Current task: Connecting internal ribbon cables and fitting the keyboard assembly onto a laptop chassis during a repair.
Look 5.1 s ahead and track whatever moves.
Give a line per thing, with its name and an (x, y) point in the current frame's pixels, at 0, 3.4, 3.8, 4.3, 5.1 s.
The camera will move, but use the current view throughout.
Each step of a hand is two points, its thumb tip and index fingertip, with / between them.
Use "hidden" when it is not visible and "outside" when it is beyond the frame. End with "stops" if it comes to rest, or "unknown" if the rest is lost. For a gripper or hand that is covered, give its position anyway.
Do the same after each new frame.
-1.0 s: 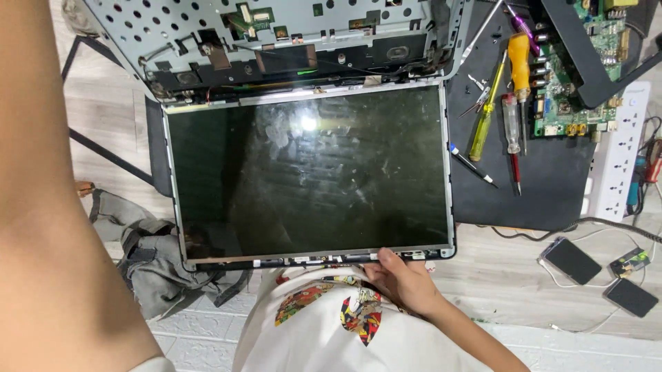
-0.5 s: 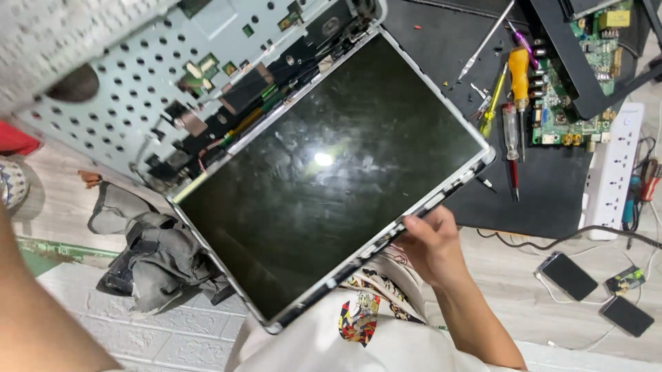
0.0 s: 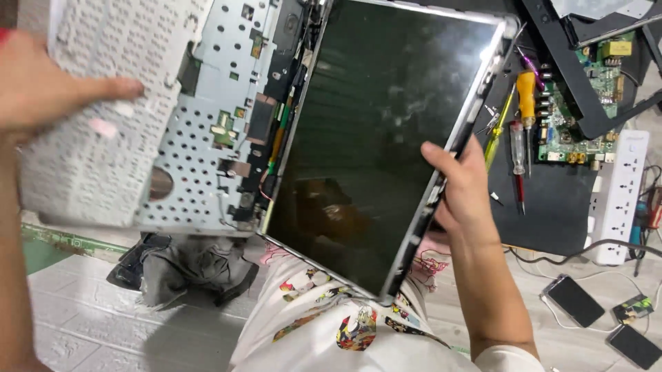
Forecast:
partly disassembled laptop with loose keyboard: (279, 129) (276, 23) (283, 17) (279, 8) (279, 12)
left hand: (125, 93)/(95, 72) outside outside (164, 0)/outside outside
right hand: (429, 151)/(435, 126) outside outside outside outside

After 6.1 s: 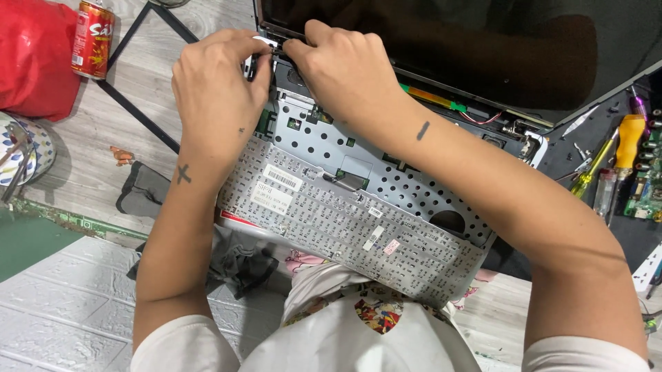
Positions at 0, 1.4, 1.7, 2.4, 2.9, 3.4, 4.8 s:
black display cable: (275, 52) (280, 56) (282, 56) (289, 59) (290, 52) (294, 52) (296, 52)
left hand: (260, 56)/(262, 47) (273, 74)/(267, 54) (273, 68)/(266, 53) (276, 71)/(282, 51) (277, 69)/(280, 45) (272, 75)/(284, 45) (257, 64)/(280, 48)
right hand: (307, 55)/(304, 46) (335, 63)/(323, 39) (328, 67)/(313, 58) (335, 73)/(319, 61) (320, 62)/(318, 63) (331, 70)/(311, 51) (342, 86)/(335, 71)

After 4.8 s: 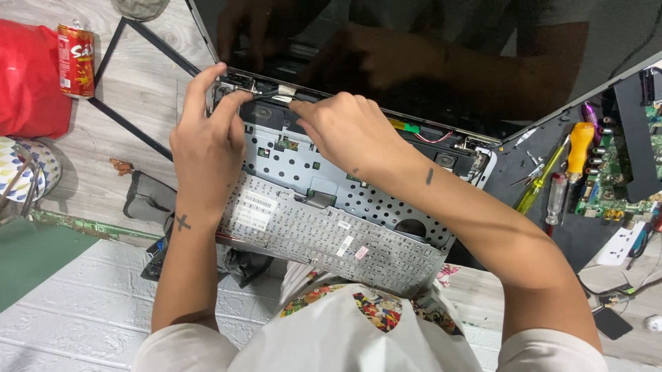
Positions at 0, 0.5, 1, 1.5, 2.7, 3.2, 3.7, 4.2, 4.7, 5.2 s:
partly disassembled laptop with loose keyboard: (357, 129) (356, 128) (356, 130) (358, 132) (355, 127) (354, 129) (350, 119) (345, 113) stops
black display cable: (262, 96) (265, 95) (266, 92) (269, 94) (257, 93) (256, 97) (254, 100) (272, 113) (267, 119) (264, 112)
left hand: (229, 111)/(246, 95) (244, 104)/(247, 91) (248, 96)/(251, 91) (252, 91)/(255, 85) (232, 108)/(243, 92) (235, 111)/(241, 95) (240, 116)/(236, 95) (264, 141)/(261, 121) (261, 135)/(257, 123) (259, 128)/(248, 119)
right hand: (307, 122)/(301, 106) (362, 119)/(358, 110) (381, 139)/(381, 127) (376, 129)/(381, 117) (290, 99)/(286, 82) (293, 101)/(288, 94) (301, 105)/(299, 100) (303, 107)/(294, 96) (283, 108)/(302, 105) (287, 105)/(299, 96)

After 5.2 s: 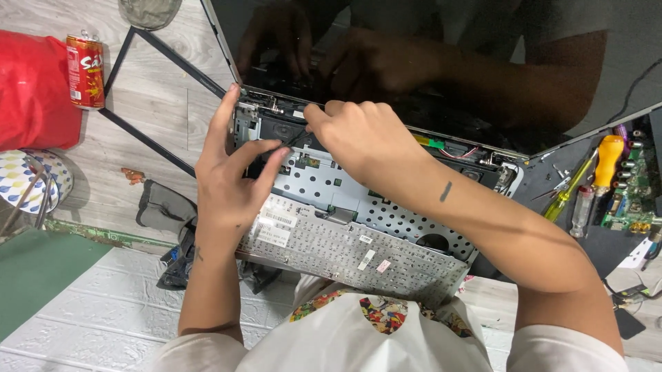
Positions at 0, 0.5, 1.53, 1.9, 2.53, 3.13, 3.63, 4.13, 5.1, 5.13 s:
partly disassembled laptop with loose keyboard: (372, 143) (374, 149) (377, 151) (377, 151) (375, 150) (370, 151) (323, 130) (335, 142) (363, 172) (363, 172)
black display cable: (293, 138) (275, 128) (271, 123) (254, 141) (250, 144) (240, 144) hidden hidden (228, 154) (227, 153)
small blue-capped precision screwdriver: (471, 286) (471, 286) (471, 286) (471, 286) (471, 286) (471, 286) (471, 286) (441, 282) (519, 226) (519, 226)
small flat metal bracket: hidden hidden hidden hidden hidden (554, 224) (537, 224) (521, 225) stops
left hand: (288, 155)/(277, 146) (264, 141)/(259, 133) (259, 132)/(252, 120) (241, 160)/(235, 144) (255, 175)/(245, 173) (242, 176)/(242, 181) (209, 164)/(194, 174) unknown
right hand: (315, 130)/(328, 121) (320, 127)/(322, 122) (315, 128)/(314, 122) (313, 117)/(313, 117) (331, 152)/(321, 129) (543, 235)/(557, 223) (530, 257)/(538, 253) (454, 284)/(453, 277) (438, 269)/(460, 248) (439, 268)/(461, 247)

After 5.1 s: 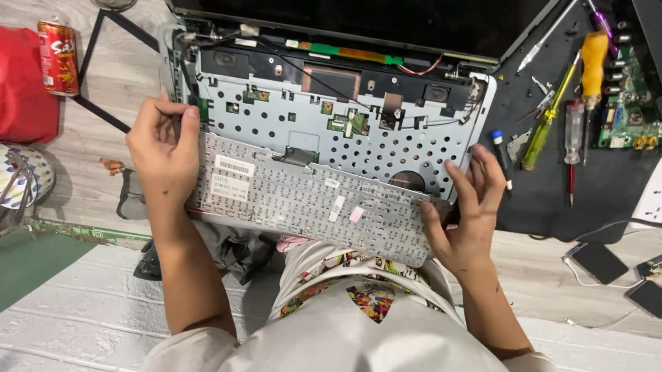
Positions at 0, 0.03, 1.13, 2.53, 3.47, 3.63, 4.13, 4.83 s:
partly disassembled laptop with loose keyboard: (331, 83) (331, 83) (315, 67) (308, 58) (302, 53) (302, 53) (307, 59) (308, 64)
black display cable: (187, 74) (187, 74) (193, 47) (206, 61) (192, 54) (189, 50) (178, 52) (186, 65)
left hand: (190, 110)/(188, 114) (190, 110)/(189, 115) (181, 62)/(170, 55) (208, 78)/(196, 62) (194, 68)/(188, 54) (190, 66)/(184, 39) (187, 77)/(176, 63) (223, 104)/(218, 85)
right hand: (424, 196)/(444, 162) (424, 193)/(444, 159) (482, 141)/(476, 136) (224, 65)/(219, 52) (213, 47)/(199, 34) (212, 42)/(198, 31) (217, 53)/(200, 30) (213, 38)/(217, 39)

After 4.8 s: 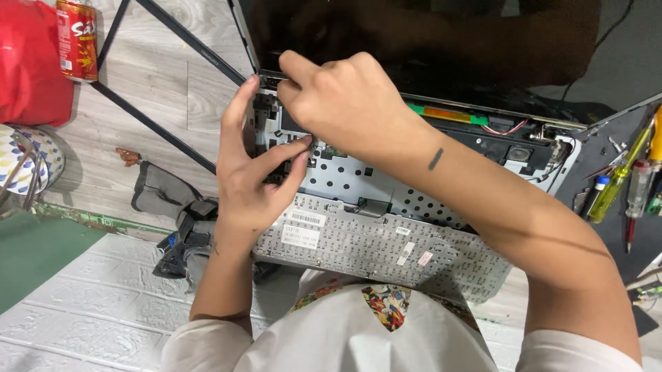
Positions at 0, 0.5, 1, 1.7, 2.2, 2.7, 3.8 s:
black display cable: (276, 116) (278, 131) (276, 132) (278, 132) (278, 129) (280, 135) (288, 132)
left hand: (308, 157)/(310, 141) (303, 145)/(282, 107) (303, 144)/(290, 111) (304, 149)/(289, 106) (292, 138)/(288, 104) (272, 121)/(274, 104) (276, 146)/(281, 141)
right hand: (306, 89)/(312, 91) (308, 95)/(313, 94) (312, 91)/(319, 90) (300, 90)/(306, 89) (286, 102)/(297, 99) (305, 96)/(312, 94) (299, 92)/(309, 90)

